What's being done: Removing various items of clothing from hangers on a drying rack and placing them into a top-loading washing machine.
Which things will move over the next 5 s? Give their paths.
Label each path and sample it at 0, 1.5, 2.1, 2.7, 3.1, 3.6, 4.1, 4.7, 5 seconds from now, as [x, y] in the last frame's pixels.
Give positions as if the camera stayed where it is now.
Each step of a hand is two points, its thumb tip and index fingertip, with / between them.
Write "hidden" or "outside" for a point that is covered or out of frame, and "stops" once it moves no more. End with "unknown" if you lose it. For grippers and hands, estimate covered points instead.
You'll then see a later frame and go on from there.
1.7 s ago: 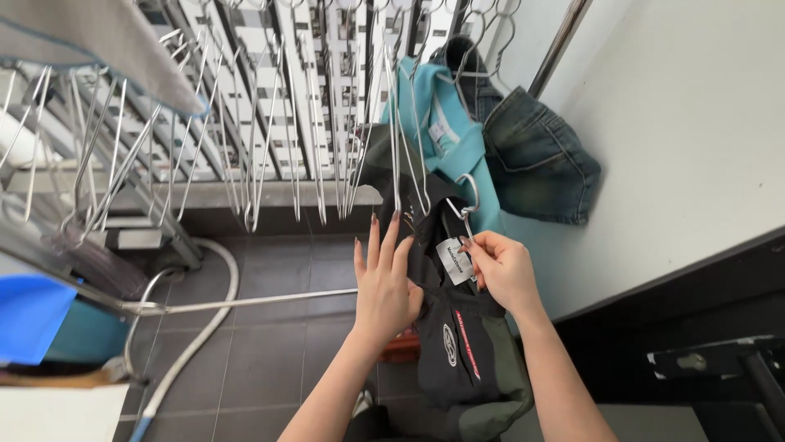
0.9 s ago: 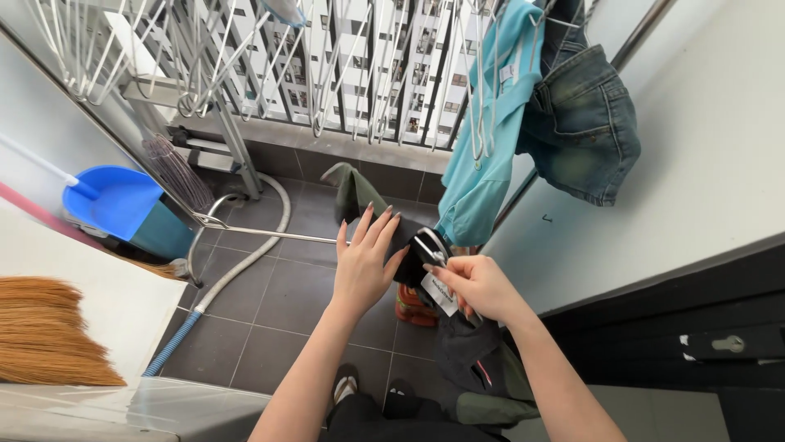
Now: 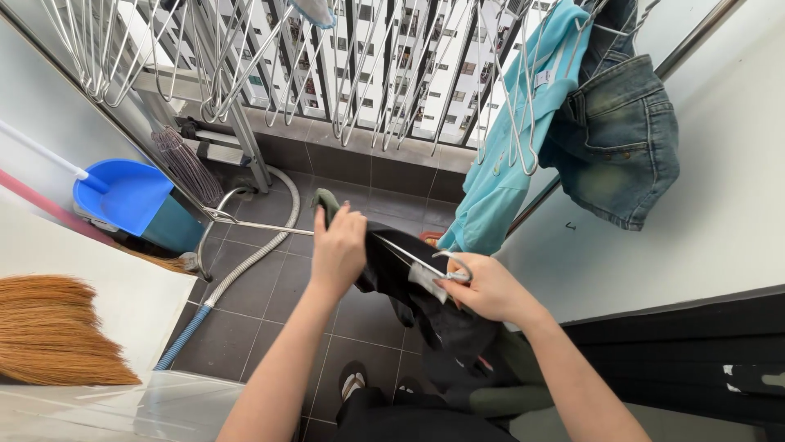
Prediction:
black and olive green shirt: [435, 313] [378, 276] [378, 291] [379, 277] [393, 269] [429, 265] [424, 247] [413, 239] [407, 241]
silver wire hanger: [426, 265] [390, 250] [398, 236] [534, 226] [573, 205] [560, 152] [559, 102] [561, 107] [552, 108]
left hand: [358, 230]/[363, 223] [280, 229]/[279, 225] [314, 238]/[324, 237] [377, 232]/[369, 240] [389, 221]/[382, 230] [406, 213]/[402, 221] [401, 211]/[399, 216] [393, 201]/[391, 209] [390, 194]/[393, 195]
right hand: [442, 287]/[458, 301] [425, 245]/[440, 265] [437, 228]/[451, 256] [556, 200]/[543, 229] [622, 169]/[594, 207] [586, 84]/[566, 123] [584, 23]/[576, 54] [564, 32]/[555, 76] [555, 64]/[576, 59]

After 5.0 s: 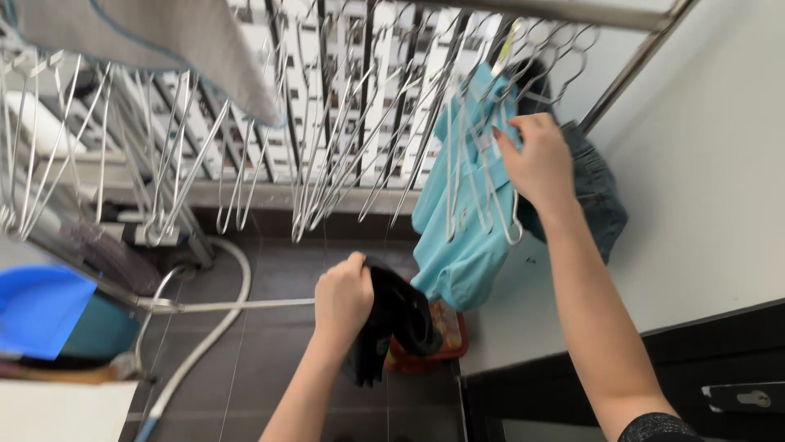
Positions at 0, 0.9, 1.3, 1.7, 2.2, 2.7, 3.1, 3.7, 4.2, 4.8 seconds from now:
black and olive green shirt: [386, 317] [332, 343] [331, 380] [325, 379] [328, 358] [225, 377] [268, 400] outside outside hidden
left hand: [361, 271]/[362, 271] [271, 327]/[276, 325] [349, 373]/[316, 342] [297, 351]/[296, 357] [329, 356]/[319, 348] [138, 431]/[114, 426] outside outside outside unknown
right hand: [496, 136]/[513, 128] [368, 316]/[373, 318] [319, 325]/[315, 328] [343, 372]/[327, 342] [337, 408]/[333, 357] [303, 360]/[305, 352] [280, 359]/[284, 360] outside outside outside

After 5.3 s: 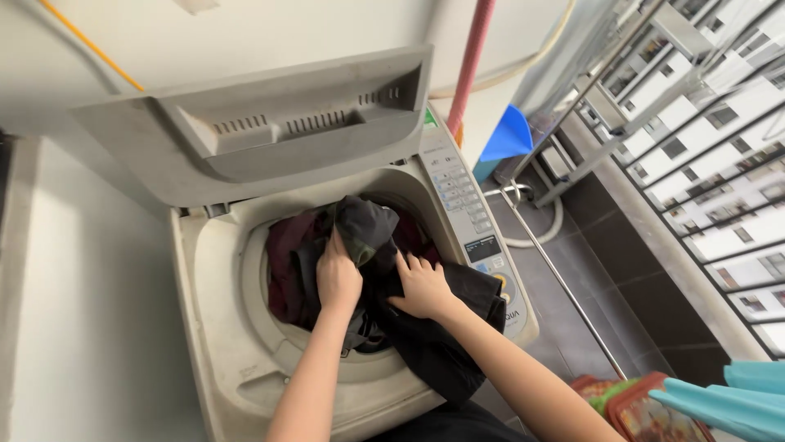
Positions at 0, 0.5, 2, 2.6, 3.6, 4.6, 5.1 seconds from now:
black and olive green shirt: [390, 276] [396, 270] [392, 253] [382, 267] [380, 253] [383, 248] [383, 235]
left hand: [343, 264]/[334, 225] [351, 240]/[353, 214] [376, 250]/[365, 219] [375, 261]/[359, 224] [376, 247]/[359, 220] [381, 252]/[362, 222] [380, 257]/[361, 224]
right hand: [390, 300]/[397, 250] [412, 266]/[404, 240] [394, 242]/[399, 215] [367, 237]/[370, 218] [401, 334]/[391, 270] [376, 328]/[382, 277] [402, 286]/[408, 258]

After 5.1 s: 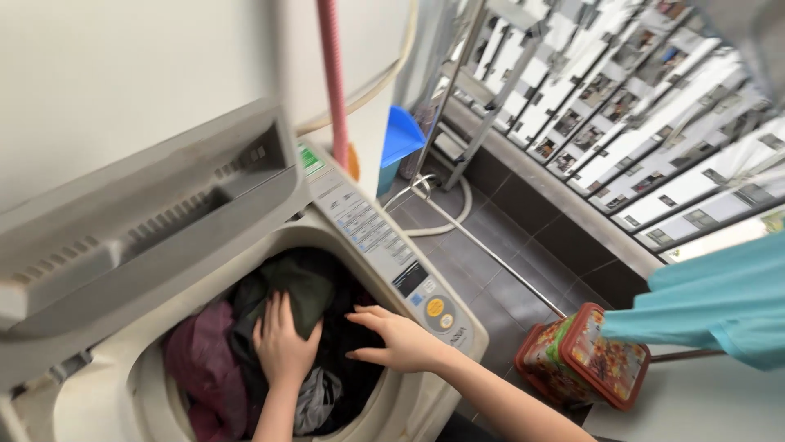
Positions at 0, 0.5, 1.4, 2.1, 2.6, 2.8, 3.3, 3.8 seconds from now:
turquoise polo shirt with hanger: [711, 301] [711, 301] [711, 301] [711, 301] [711, 301] outside outside outside
left hand: [319, 320]/[285, 293] [408, 314]/[391, 286] [701, 335]/[697, 328] outside outside outside outside outside
right hand: [353, 356]/[349, 318] [456, 300]/[450, 283] outside outside outside outside outside outside

